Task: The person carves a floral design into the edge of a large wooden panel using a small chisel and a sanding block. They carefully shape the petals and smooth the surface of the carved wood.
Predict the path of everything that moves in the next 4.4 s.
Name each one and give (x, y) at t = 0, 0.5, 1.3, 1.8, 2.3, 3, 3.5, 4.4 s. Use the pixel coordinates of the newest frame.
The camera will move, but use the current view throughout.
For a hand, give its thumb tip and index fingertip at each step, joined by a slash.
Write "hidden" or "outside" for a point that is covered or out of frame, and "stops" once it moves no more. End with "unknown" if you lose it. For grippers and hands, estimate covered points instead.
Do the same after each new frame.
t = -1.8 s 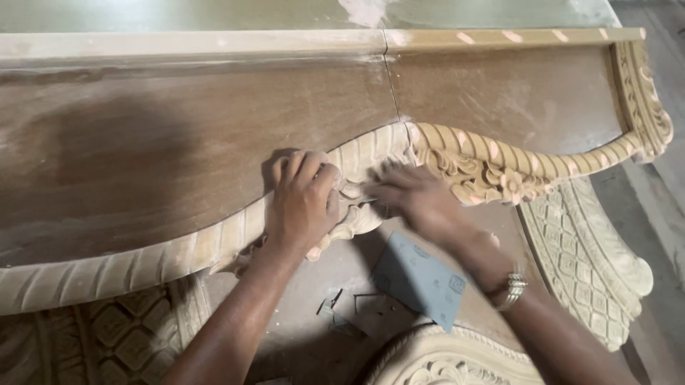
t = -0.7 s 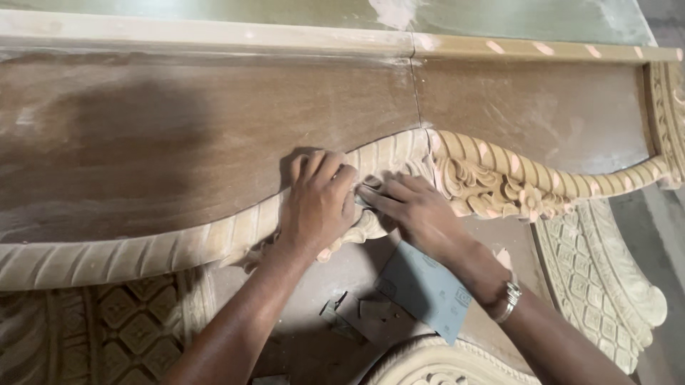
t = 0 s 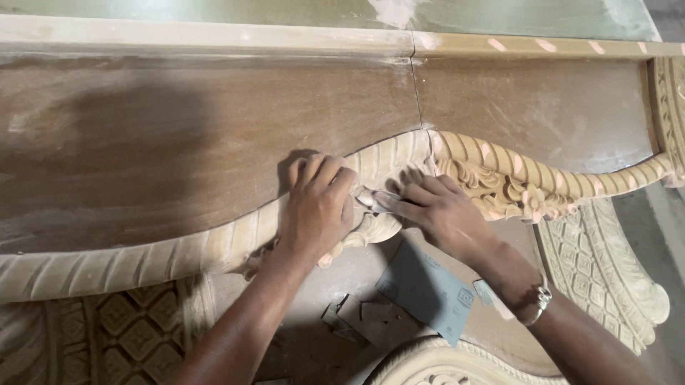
small folded piece of sandpaper: (376, 203) (367, 201) (366, 202) (375, 195) (372, 195) (418, 163) (393, 195) (399, 200)
left hand: (343, 190)/(349, 180) (345, 191)/(349, 181) (344, 195)/(350, 183) (350, 192)/(355, 182) (349, 192)/(355, 179) (363, 218)/(368, 199) (362, 216)/(374, 198) (395, 192)/(397, 207)
right hand: (397, 222)/(368, 192) (388, 224)/(367, 198) (390, 229)/(371, 203) (392, 212)/(381, 189) (385, 219)/(366, 200) (417, 187)/(412, 163) (395, 205)/(392, 179) (403, 235)/(381, 237)

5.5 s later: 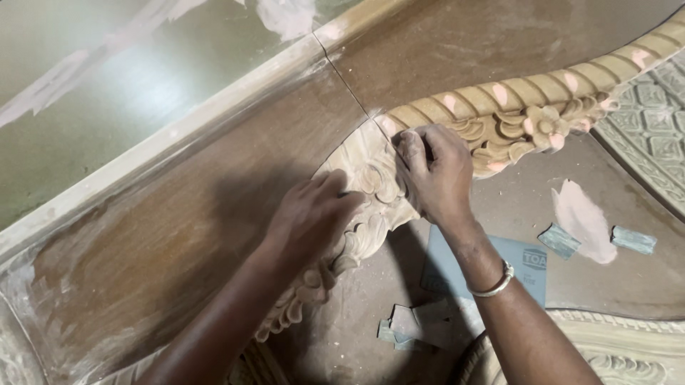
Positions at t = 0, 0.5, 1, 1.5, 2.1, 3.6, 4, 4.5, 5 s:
small folded piece of sandpaper: hidden hidden hidden hidden hidden (343, 190) (342, 170) hidden hidden
left hand: (352, 212)/(356, 201) (352, 206)/(357, 200) (361, 211)/(359, 200) (351, 212)/(354, 196) (350, 211)/(357, 201) (342, 200)/(356, 187) (339, 184)/(348, 182) (334, 196)/(342, 196) (346, 177)/(344, 189)
right hand: (407, 137)/(409, 140) (402, 139)/(403, 142) (384, 125)/(387, 102) outside (363, 125)/(377, 90) (362, 123)/(375, 99) stops

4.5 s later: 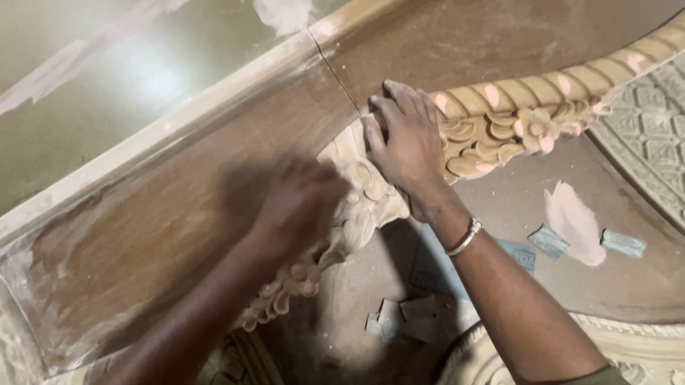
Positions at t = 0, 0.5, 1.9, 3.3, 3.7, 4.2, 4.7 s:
small folded piece of sandpaper: hidden hidden (335, 184) (324, 182) (327, 173) (309, 223) (297, 245)
left hand: (335, 192)/(343, 192) (347, 174)/(346, 186) (342, 187)/(349, 163) (324, 207)/(337, 189) (335, 206)/(344, 185) (309, 236)/(311, 213) (303, 277)/(294, 246)
right hand: (368, 118)/(376, 96) (365, 120)/(373, 97) (338, 106)/(354, 38) (337, 133)/(359, 52) (331, 130)/(353, 47) (342, 131)/(354, 64) (344, 125)/(349, 83)

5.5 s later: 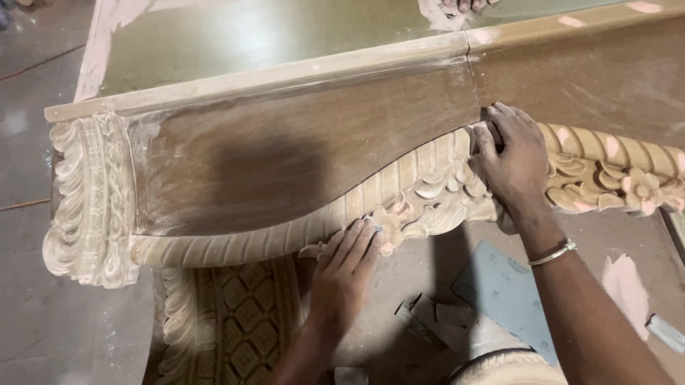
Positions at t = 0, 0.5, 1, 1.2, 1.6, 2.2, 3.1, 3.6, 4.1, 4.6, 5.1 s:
small folded piece of sandpaper: (371, 224) hidden hidden hidden hidden hidden hidden hidden hidden (352, 294) (348, 274)
left hand: (383, 264)/(377, 235) (439, 305)/(396, 226) (422, 279)/(403, 233) (420, 281)/(397, 228) (435, 292)/(401, 221) (402, 331)/(407, 246) (386, 313)/(387, 248) (415, 301)/(396, 214) (399, 300)/(408, 236) (326, 307)/(346, 290) (316, 244)/(313, 227)
right hand: (480, 130)/(491, 110) (473, 138)/(483, 122) (484, 129)/(496, 110) (487, 125)/(498, 106) (485, 124)/(497, 102) (477, 142)/(499, 110) (477, 144)/(504, 114) (478, 150)/(503, 120) (482, 139)/(507, 109) (450, 202)/(477, 167) (387, 249)/(374, 231)

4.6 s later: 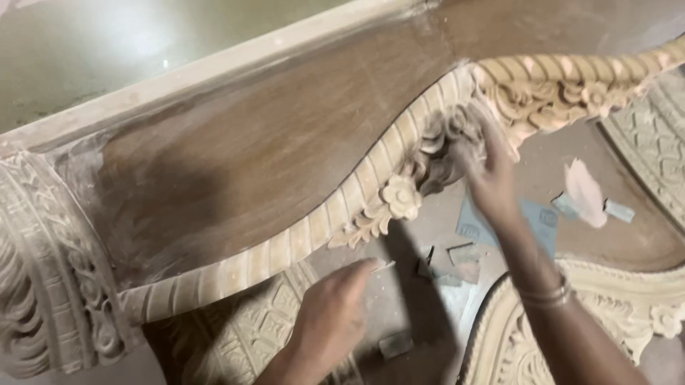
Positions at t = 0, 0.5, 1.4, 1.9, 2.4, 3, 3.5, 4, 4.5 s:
small folded piece of sandpaper: (381, 266) (373, 248) (358, 214) (368, 214) (378, 213) (385, 194) (370, 191) (385, 196) hidden
left hand: (360, 288)/(372, 264) (338, 229)/(332, 211) (324, 197)/(307, 169) (333, 196)/(317, 168) (339, 190)/(323, 162) (336, 191)/(322, 161) (330, 203)/(313, 170) (330, 204)/(312, 170) (336, 212)/(322, 176)
right hand: (456, 151)/(473, 112) (412, 211)/(398, 197) (375, 220)/(355, 207) (414, 216)/(402, 199) (402, 234)/(390, 219) (394, 214)/(397, 200) (371, 208)/(372, 200) (379, 209)/(386, 204) (380, 213)/(385, 210)

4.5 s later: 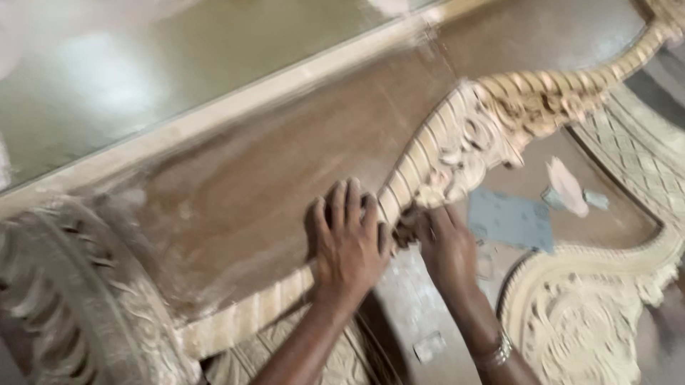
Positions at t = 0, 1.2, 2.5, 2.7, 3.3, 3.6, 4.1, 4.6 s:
small folded piece of sandpaper: hidden (364, 277) (383, 235) (385, 236) (407, 227) (430, 222) (390, 234) (392, 223)
left hand: (381, 221)/(364, 190) (362, 201)/(364, 192) (364, 205)/(368, 195) (367, 206)/(370, 195) (372, 199)/(375, 195) (394, 186)/(398, 182) (377, 149)/(406, 167) (391, 158)/(406, 173)
right hand: (416, 218)/(421, 214) (380, 283)/(369, 250) (390, 255)/(395, 235) (396, 249)/(397, 235) (409, 247)/(394, 234) (413, 240)/(404, 221) (401, 249)/(394, 231) (399, 241)/(391, 223)

